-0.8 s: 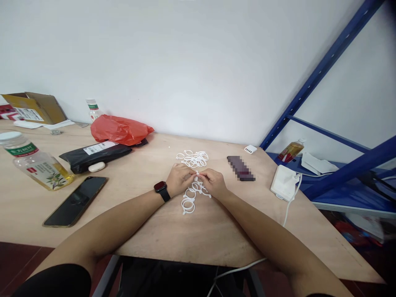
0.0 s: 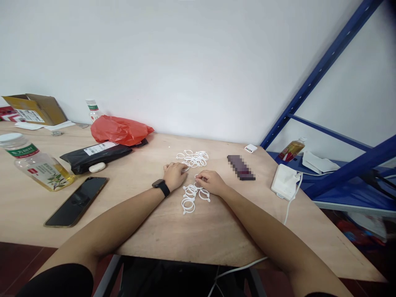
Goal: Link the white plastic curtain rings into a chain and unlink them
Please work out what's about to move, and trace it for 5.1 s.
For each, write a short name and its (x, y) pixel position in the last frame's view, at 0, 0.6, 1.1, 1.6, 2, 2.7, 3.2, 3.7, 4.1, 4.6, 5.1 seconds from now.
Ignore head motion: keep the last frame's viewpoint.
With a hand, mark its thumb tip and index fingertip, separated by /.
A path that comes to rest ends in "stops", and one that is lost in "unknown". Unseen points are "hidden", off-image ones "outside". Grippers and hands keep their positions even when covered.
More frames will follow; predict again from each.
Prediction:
white plastic curtain ring: (186, 168) (193, 167) (197, 171) (198, 175) (201, 173) (201, 188) (201, 188) (201, 188) hidden hidden hidden
white plastic curtain ring: hidden hidden hidden hidden (186, 168) (199, 171) (198, 173) (197, 174) (190, 181) stops
white plastic curtain ring: (180, 156) (180, 156) (180, 156) (180, 156) (180, 156) (180, 156) (180, 156) (180, 156) (180, 156) (178, 161) (185, 165)
left hand: (187, 172)/(187, 169) (191, 169)/(192, 170) (197, 175)/(197, 168) (196, 173)/(197, 173) (188, 172)/(186, 170) (196, 176)/(197, 176) (197, 174)/(197, 170) (194, 170)/(194, 167) (182, 166)/(182, 156) (182, 166)/(179, 164) (186, 171)/(185, 170)
right hand: (197, 179)/(196, 180) (201, 170)/(199, 165) (201, 170)/(200, 170) (199, 173)/(197, 174) (200, 174)/(197, 174) (204, 167)/(201, 165) (199, 172)/(199, 171) (201, 171)/(198, 171) (196, 180)/(191, 180) (198, 176)/(194, 176) (198, 176)/(194, 176)

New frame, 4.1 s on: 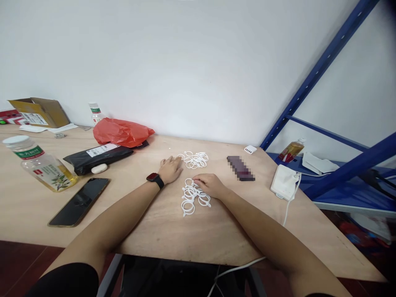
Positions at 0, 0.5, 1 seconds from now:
white plastic curtain ring: (180, 158) (178, 162) (184, 166)
left hand: (182, 168)/(182, 158) (182, 167)/(179, 165) (186, 172)/(185, 171)

